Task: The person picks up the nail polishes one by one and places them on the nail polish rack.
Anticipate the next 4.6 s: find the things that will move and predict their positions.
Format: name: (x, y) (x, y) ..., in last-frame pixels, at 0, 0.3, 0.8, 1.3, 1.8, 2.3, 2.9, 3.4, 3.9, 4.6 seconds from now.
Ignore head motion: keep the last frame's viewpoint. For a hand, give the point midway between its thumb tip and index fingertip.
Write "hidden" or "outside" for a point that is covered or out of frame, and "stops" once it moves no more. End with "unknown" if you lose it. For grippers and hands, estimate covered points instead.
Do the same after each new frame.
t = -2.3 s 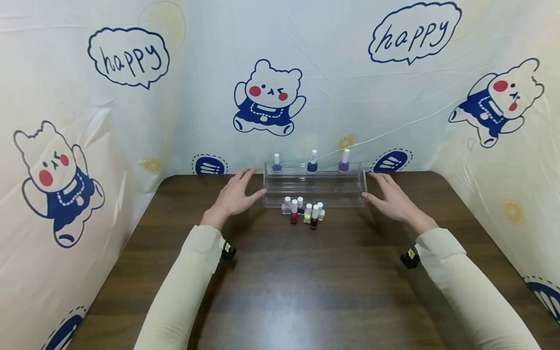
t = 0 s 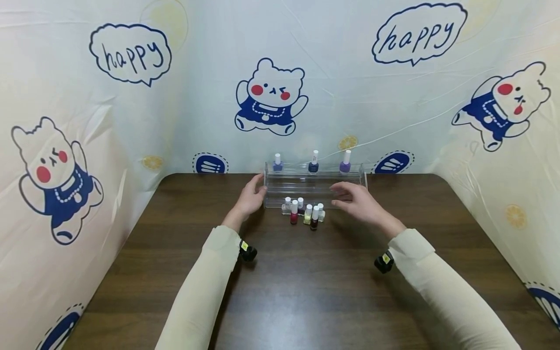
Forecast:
pale green nail polish bottle: (321, 214) (321, 214) (321, 214) (321, 214) (321, 213) (323, 212) (325, 209) (324, 205) (324, 200) (323, 192)
right hand: (323, 196) (317, 200) (311, 207) (309, 209) (310, 207) (313, 203) (316, 200) (316, 197) (315, 192) (315, 185)

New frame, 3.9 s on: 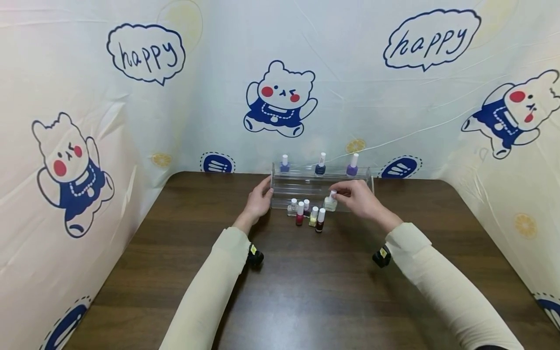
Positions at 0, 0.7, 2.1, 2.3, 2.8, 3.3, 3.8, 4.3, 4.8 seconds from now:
pale green nail polish bottle: (331, 202) (330, 195) (325, 186) (324, 186) (322, 185) (323, 183) (325, 182) (323, 181) (321, 180)
right hand: (322, 194) (322, 187) (316, 178) (315, 177) (313, 177) (314, 175) (316, 174) (315, 173) (312, 171)

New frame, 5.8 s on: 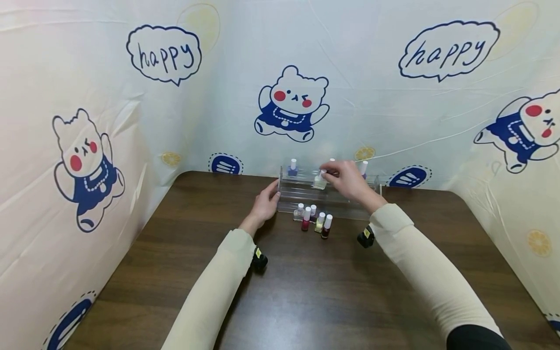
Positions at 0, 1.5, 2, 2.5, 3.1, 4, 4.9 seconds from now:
pale green nail polish bottle: (320, 181) (302, 181) (298, 181) (295, 184) stops
right hand: (312, 172) (293, 174) (289, 175) (287, 178) (283, 180) (286, 177) (298, 182)

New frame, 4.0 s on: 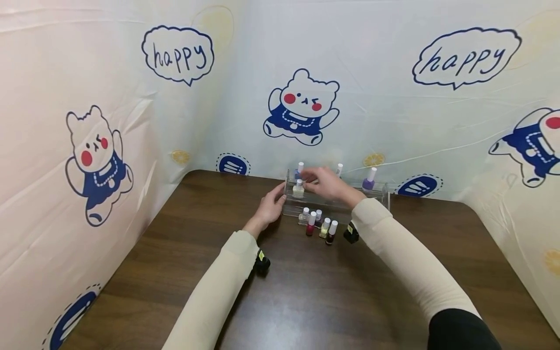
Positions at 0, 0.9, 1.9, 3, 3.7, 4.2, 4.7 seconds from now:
right hand: (293, 180) (305, 186) (310, 198) (315, 216) stops

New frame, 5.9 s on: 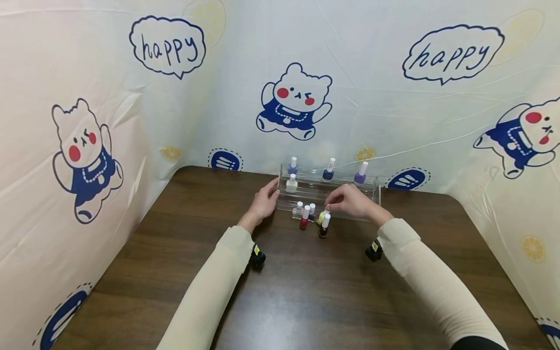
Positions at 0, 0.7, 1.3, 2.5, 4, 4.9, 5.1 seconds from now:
yellow nail polish bottle: (323, 215) (328, 207) (330, 199) (332, 186) (327, 189) stops
right hand: (318, 207) (324, 199) (326, 191) (327, 178) (318, 182) stops

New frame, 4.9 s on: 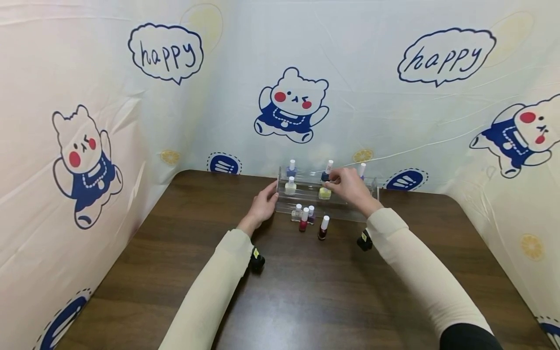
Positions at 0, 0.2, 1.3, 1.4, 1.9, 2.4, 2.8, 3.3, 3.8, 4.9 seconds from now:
right hand: (317, 183) (319, 183) (325, 193) (325, 195) (322, 204) (317, 215) (315, 220) (314, 221) (317, 218) (324, 211)

